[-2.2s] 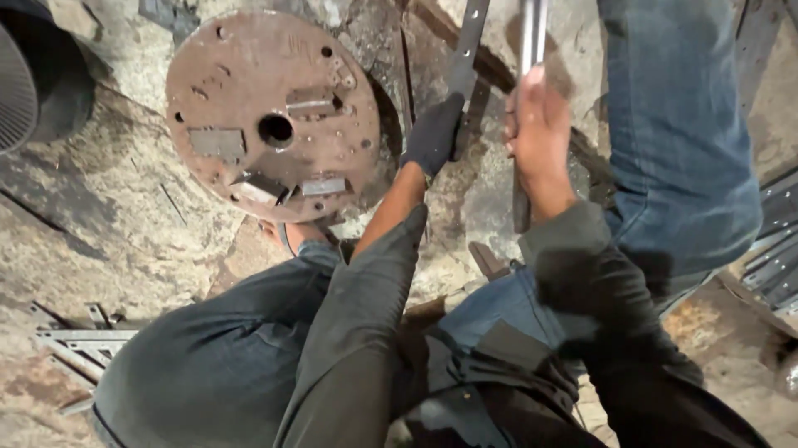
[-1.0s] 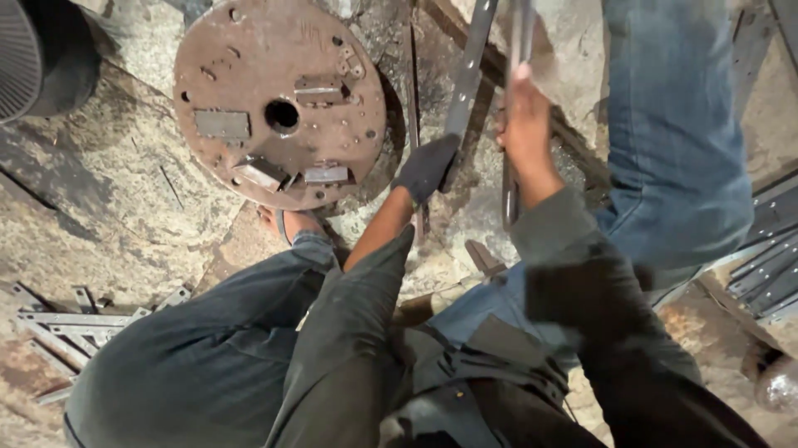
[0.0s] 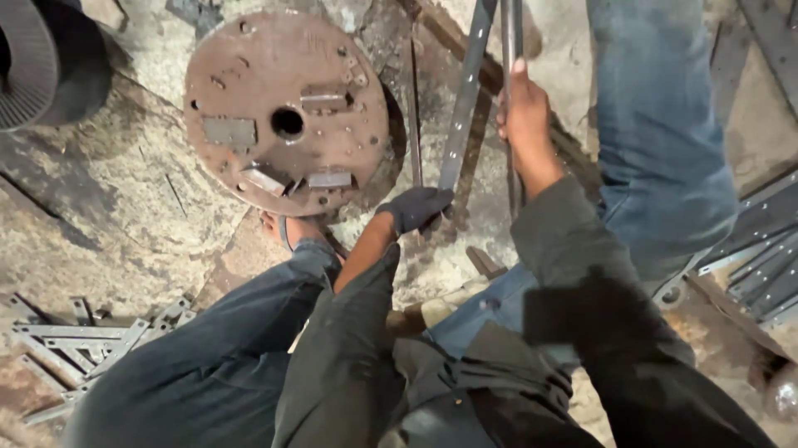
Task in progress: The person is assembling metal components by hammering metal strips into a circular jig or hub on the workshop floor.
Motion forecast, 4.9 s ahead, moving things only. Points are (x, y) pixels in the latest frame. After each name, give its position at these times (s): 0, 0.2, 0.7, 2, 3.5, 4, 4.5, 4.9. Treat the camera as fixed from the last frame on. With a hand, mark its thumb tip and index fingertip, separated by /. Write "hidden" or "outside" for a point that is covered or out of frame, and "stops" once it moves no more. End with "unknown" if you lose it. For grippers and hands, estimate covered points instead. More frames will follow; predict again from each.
blue-headed hammer with steel handle: (512, 44) (511, 37) (522, 58) stops
grey flat metal strip with holes: (468, 90) (466, 100) (485, 98) (514, 102) (522, 114) (515, 117) (538, 218) (542, 378)
rusty narrow metal bar: (415, 131) (415, 131) (415, 131) (435, 124) (509, 132) (503, 137) (487, 265) outside
left hand: (453, 192)/(447, 213) (457, 201)/(449, 222) (502, 219)/(476, 238) (438, 132)/(420, 132) (502, 91)/(496, 73) (507, 95)/(499, 81) (488, 205)/(496, 160) (497, 403)/(490, 305)
right hand: (522, 64)/(504, 97) (512, 53)/(507, 81) (470, 96)/(501, 78) (538, 112)/(487, 100) (523, 96)/(509, 93) (511, 108)/(506, 95) (546, 222)/(555, 144) (536, 439)/(562, 328)

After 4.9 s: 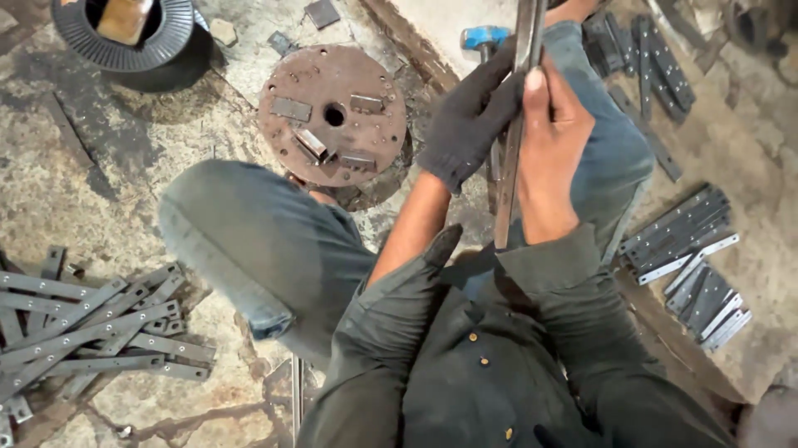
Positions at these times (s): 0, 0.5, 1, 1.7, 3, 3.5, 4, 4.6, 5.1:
grey flat metal strip with holes: (534, 68) (522, 72) (468, 83) (446, 67) (462, 87) (454, 97) (446, 110) (446, 136) (431, 111)
rusty narrow metal bar: (520, 87) (516, 82) (480, 110) (455, 123) (451, 130) (446, 127) (441, 136) (430, 151) (427, 115)
left hand: (514, 85)/(509, 44) (489, 94)/(484, 42) (447, 90)/(440, 57) (427, 70)/(428, 63) (455, 86)/(452, 72) (447, 96)/(439, 92) (444, 115)/(437, 108) (425, 148)/(421, 158) (424, 137)/(426, 145)
right hand: (534, 79)/(540, 51) (523, 106)/(523, 55) (472, 99)/(471, 63) (451, 67)/(450, 59) (465, 80)/(469, 69) (454, 109)/(456, 101) (448, 122)/(448, 114) (443, 121)/(450, 115) (468, 96)/(491, 77)

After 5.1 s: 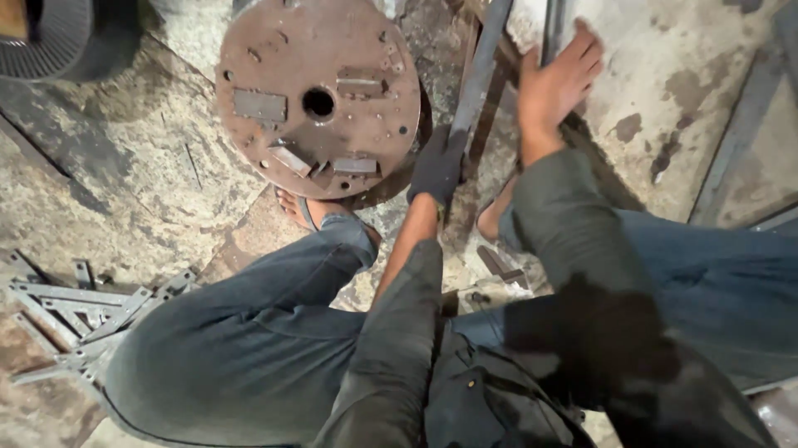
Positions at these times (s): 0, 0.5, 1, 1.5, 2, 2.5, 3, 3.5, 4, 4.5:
blue-headed hammer with steel handle: (555, 27) (545, 19) (546, 8) outside outside outside outside (613, 3) (616, 27) (616, 27)
grey flat metal strip with holes: (473, 90) (486, 44) (498, 31) (498, 36) (510, 12) (514, 16) (507, 35) (519, 60) (524, 91) (526, 97)
rusty narrow metal bar: (468, 62) (468, 62) (468, 62) (468, 62) (468, 62) (468, 62) (468, 62) (468, 62) (468, 62) (455, 89)
left hand: (462, 136)/(463, 138) (483, 58)/(484, 74) (497, 44)/(486, 59) (489, 61)/(480, 75) (508, 20)/(501, 55) (516, 11)/(498, 34) (494, 60)/(488, 78) (498, 123)/(510, 146) (459, 120)/(472, 126) (463, 121)/(445, 115)
right hand: (532, 56)/(574, 28) (535, 44)/(548, 50) (542, 32)/(525, 69) outside/(540, 31) outside/(548, 25) (553, 19)/(532, 61) outside/(546, 29) (605, 19)/(625, 8) (506, 97)/(508, 102) (501, 127)/(507, 128)

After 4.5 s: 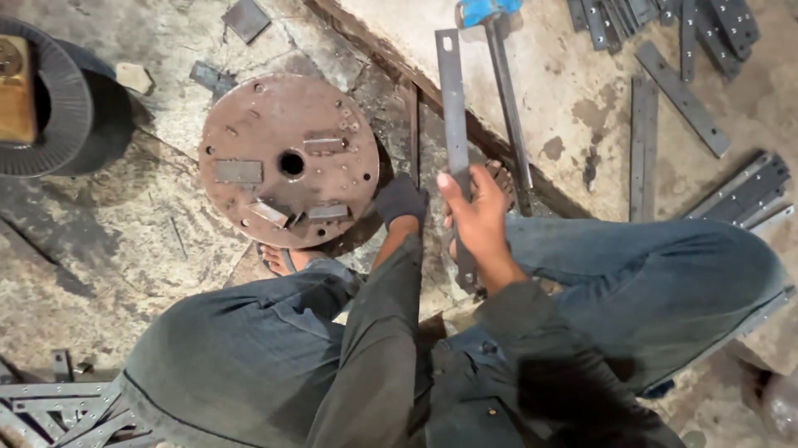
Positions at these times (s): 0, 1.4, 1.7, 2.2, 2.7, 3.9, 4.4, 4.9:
grey flat metal strip with holes: (458, 156) (497, 146) (482, 162) (486, 169) (482, 159) (476, 164) (465, 172) (463, 169)
rusty narrow metal bar: (415, 168) (498, 160) (479, 176) (478, 183) (465, 173) (466, 171) (456, 173) (422, 202)
left hand: (423, 190)/(408, 187) (492, 175)/(476, 137) (466, 184)/(452, 151) (475, 180)/(462, 144) (461, 169)/(449, 140) (458, 166)/(451, 140) (457, 166)/(448, 139) (428, 212)/(417, 214)
right hand: (444, 180)/(450, 182) (509, 146)/(487, 152) (493, 162)/(470, 155) (491, 163)/(478, 140) (489, 158)/(496, 132) (483, 158)/(481, 132) (466, 164)/(475, 133) (461, 161)/(474, 139)

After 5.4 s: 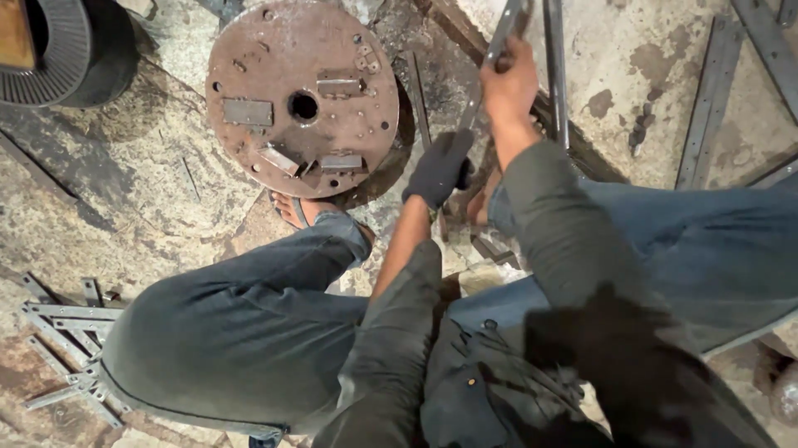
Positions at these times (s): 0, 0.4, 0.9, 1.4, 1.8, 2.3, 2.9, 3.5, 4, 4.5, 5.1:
blue-headed hammer with steel handle: (555, 44) outside outside outside outside outside outside outside outside outside outside
grey flat metal strip with holes: (484, 85) (465, 66) (474, 23) (473, 22) (476, 11) (484, 3) (477, 0) (483, 27) (486, 25) (485, 0) (486, 3)
left hand: (468, 133)/(471, 147) (444, 106)/(437, 111) (468, 31)/(456, 42) (461, 31)/(460, 59) (471, 11)/(469, 38) (477, 0)/(469, 19) (466, 8)/(466, 42) (456, 106)/(458, 96) (454, 105)/(459, 97) (476, 15)/(471, 32) outside/(474, 17)
right hand: (485, 63)/(508, 37) (535, 30)/outside outside/(563, 15) outside outside/(563, 3) (533, 4)/(556, 24) (532, 5)/(553, 29) outside/(561, 9) outside/(561, 1) outside/(556, 30) (529, 4)/(546, 32)

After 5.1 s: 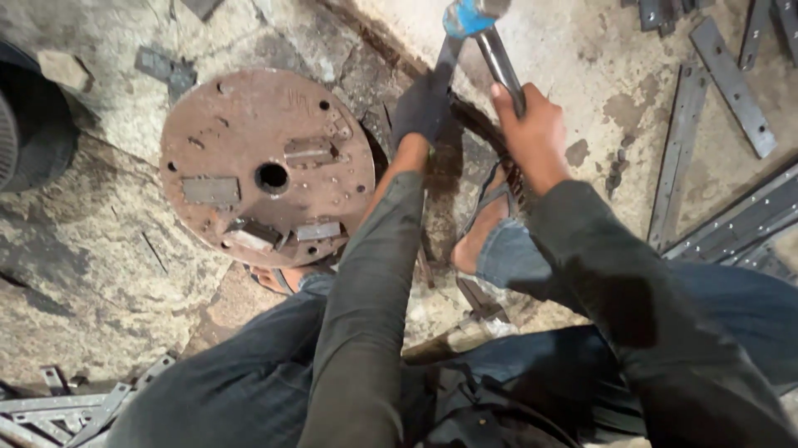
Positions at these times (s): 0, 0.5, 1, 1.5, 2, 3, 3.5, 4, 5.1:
blue-headed hammer with steel handle: (501, 67) (514, 52) (540, 56) (551, 93) (545, 78) stops
grey flat metal strip with holes: (446, 62) (447, 75) (453, 112) (474, 138) (479, 161) (471, 200) (478, 212) (492, 253) (471, 350)
rusty narrow metal bar: (388, 122) (388, 122) (388, 122) (388, 122) (388, 122) (412, 161) (466, 217) (480, 255) (453, 351)
left hand: (446, 61)/(434, 73) (434, 134)/(432, 127) (440, 186)/(440, 191) (484, 240)/(479, 243) (474, 235)/(466, 232) (415, 168)/(400, 141) (468, 184)/(452, 132) (480, 242)/(464, 175) (442, 360)/(416, 288)
right hand: (495, 84)/(516, 106) (506, 68)/(525, 98) (517, 43)/(537, 65) (504, 103)/(530, 84) (468, 158)/(479, 145) (468, 222)/(475, 180) (480, 238)/(488, 194) (503, 261)/(505, 219) (485, 400)/(481, 326)

